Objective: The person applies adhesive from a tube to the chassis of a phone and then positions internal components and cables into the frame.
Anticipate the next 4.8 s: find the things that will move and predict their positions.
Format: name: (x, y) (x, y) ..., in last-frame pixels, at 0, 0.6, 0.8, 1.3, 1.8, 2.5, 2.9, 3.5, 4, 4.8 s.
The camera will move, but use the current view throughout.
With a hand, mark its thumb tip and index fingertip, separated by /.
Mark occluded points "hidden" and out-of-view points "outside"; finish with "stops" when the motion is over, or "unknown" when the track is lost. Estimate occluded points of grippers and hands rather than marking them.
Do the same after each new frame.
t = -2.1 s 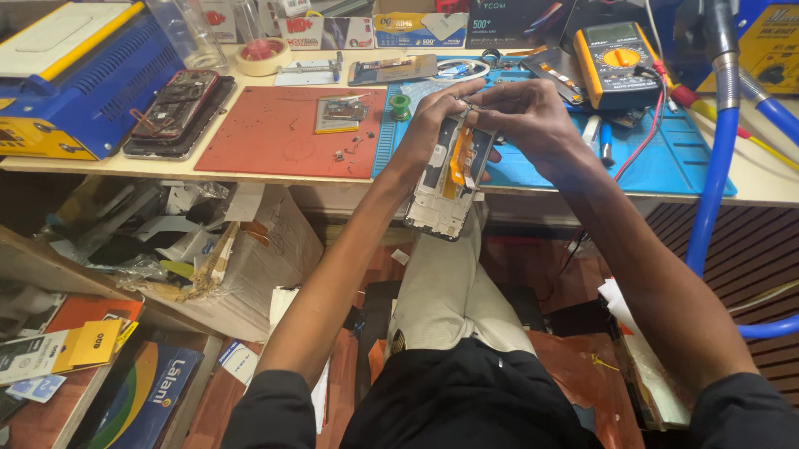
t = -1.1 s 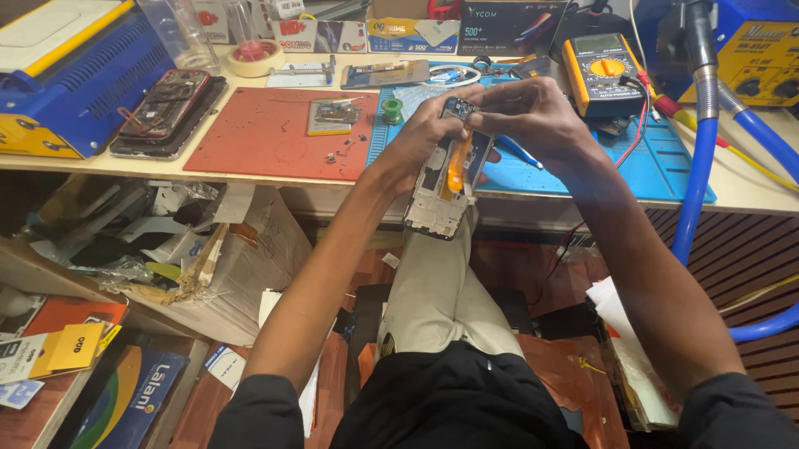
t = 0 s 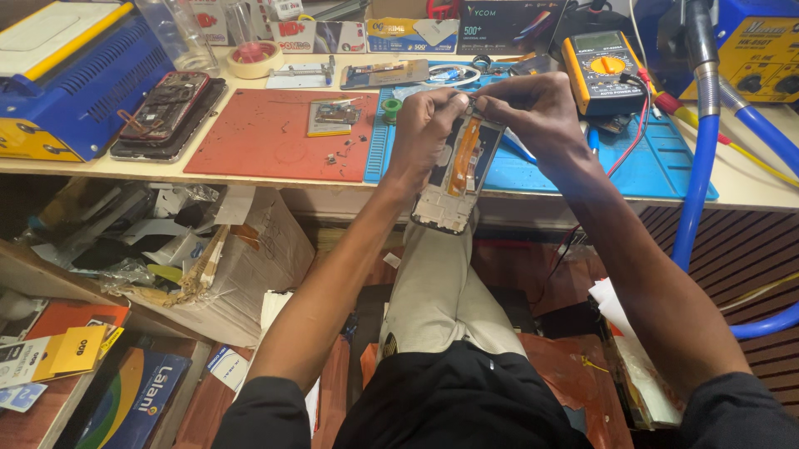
phone chassis with orange flex cable: (456, 167) (453, 168) (453, 167) (451, 167) (454, 168) (457, 165) (447, 167) (450, 169) (413, 159) (443, 170)
left hand: (464, 97)/(474, 114) (459, 98)/(477, 100) (459, 97)/(476, 102) (452, 99)/(474, 100) (447, 88)/(475, 99) (439, 97)/(468, 93) (453, 95)/(458, 118) (463, 105)/(475, 109) (429, 97)/(439, 97) (452, 109)/(465, 104)
right hand: (483, 106)/(475, 97) (487, 104)/(469, 100) (486, 114)/(468, 101) (494, 97)/(471, 100) (480, 119)/(473, 104) (485, 113)/(471, 98) (484, 115)/(471, 101) (481, 115)/(472, 99) (499, 137)/(489, 124) (507, 101)/(500, 89)

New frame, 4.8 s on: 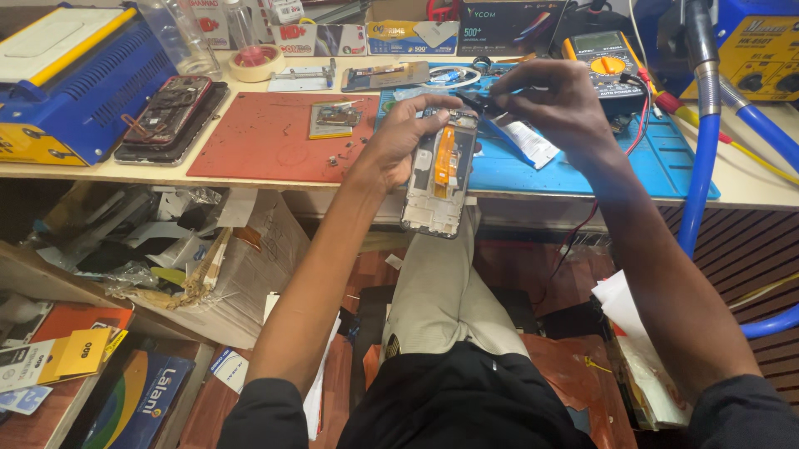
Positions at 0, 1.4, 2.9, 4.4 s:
phone chassis with orange flex cable: (441, 172) (438, 174) (441, 171) (455, 161)
small black speaker module: (481, 105) (464, 122) (466, 119) (469, 97)
left hand: (448, 112)/(461, 107) (448, 111)/(457, 101) (454, 106)/(461, 100) (442, 102)/(464, 85)
right hand: (502, 103)/(495, 91) (478, 119)/(468, 108) (487, 127)/(481, 113) (479, 107)/(482, 85)

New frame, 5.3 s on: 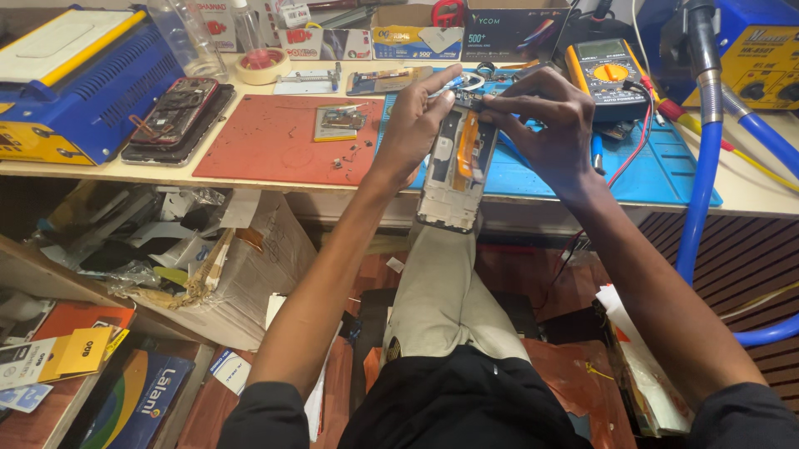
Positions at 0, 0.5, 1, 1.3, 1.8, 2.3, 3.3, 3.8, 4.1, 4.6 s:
phone chassis with orange flex cable: (456, 165) (455, 162) (456, 163) (458, 163) (456, 164) (457, 168) (441, 174) stops
small black speaker module: (471, 100) (473, 101) (475, 103) (478, 104) (477, 108) (475, 107) (484, 114) (485, 125) (484, 113) (484, 106)
left hand: (452, 94)/(464, 68) (455, 95)/(476, 96) (462, 98)/(474, 96) (463, 96)/(478, 92) (460, 101)/(476, 88) (459, 101)/(469, 87) (460, 131)/(469, 94) (462, 131)/(474, 113) (462, 132)/(472, 103) (463, 132)/(467, 92)
right hand: (481, 115)/(486, 97) (479, 118)/(478, 103) (481, 116)/(484, 97) (485, 114)/(490, 92) (494, 117)/(489, 100) (491, 113)/(487, 99) (501, 111)/(496, 129) (504, 107)/(492, 129) (507, 110)/(498, 109) (500, 112)/(501, 94)

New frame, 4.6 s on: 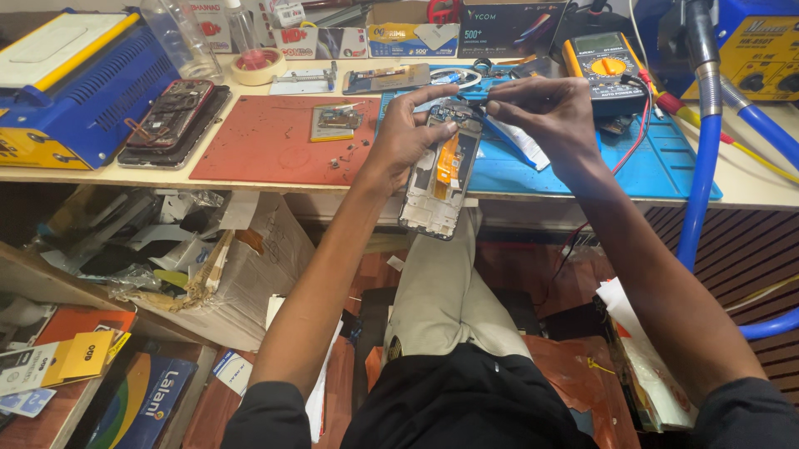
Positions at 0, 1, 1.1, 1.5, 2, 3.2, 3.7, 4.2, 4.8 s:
small black speaker module: (476, 105) (463, 113) (464, 113) (462, 113) (462, 112) (467, 114) (463, 113) (465, 118) (466, 122)
left hand: (456, 130)/(459, 90) (457, 127)/(464, 92) (457, 127)/(464, 93) (458, 126)/(464, 93) (458, 128)/(465, 92) (452, 114)/(458, 93) (453, 112)/(455, 94) (455, 117)/(459, 103) (455, 119)/(465, 105)
right hand: (492, 110)/(492, 93) (477, 125)/(480, 114) (475, 126)/(479, 113) (473, 128)/(475, 113) (472, 128)/(472, 115) (498, 108)/(476, 112) (479, 126)/(478, 102) (478, 132)/(481, 115) (479, 140)/(484, 122)

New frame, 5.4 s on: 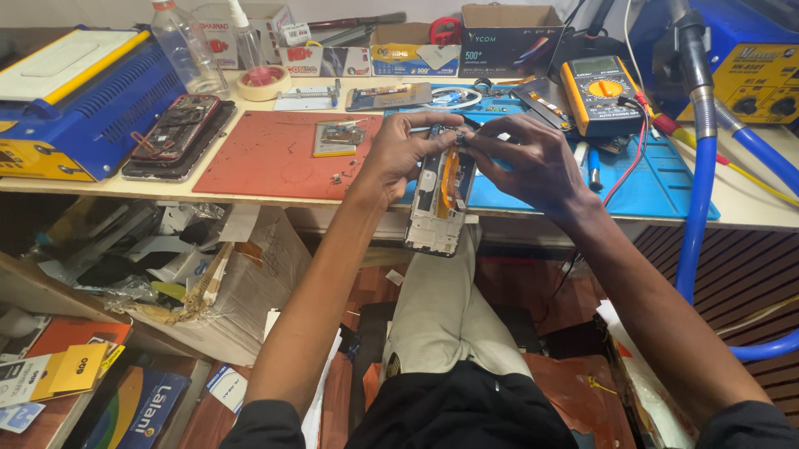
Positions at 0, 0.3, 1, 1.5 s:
right hand: (472, 155)/(464, 138) (473, 158)/(467, 144) (474, 154)/(473, 139) (493, 141)/(482, 133)

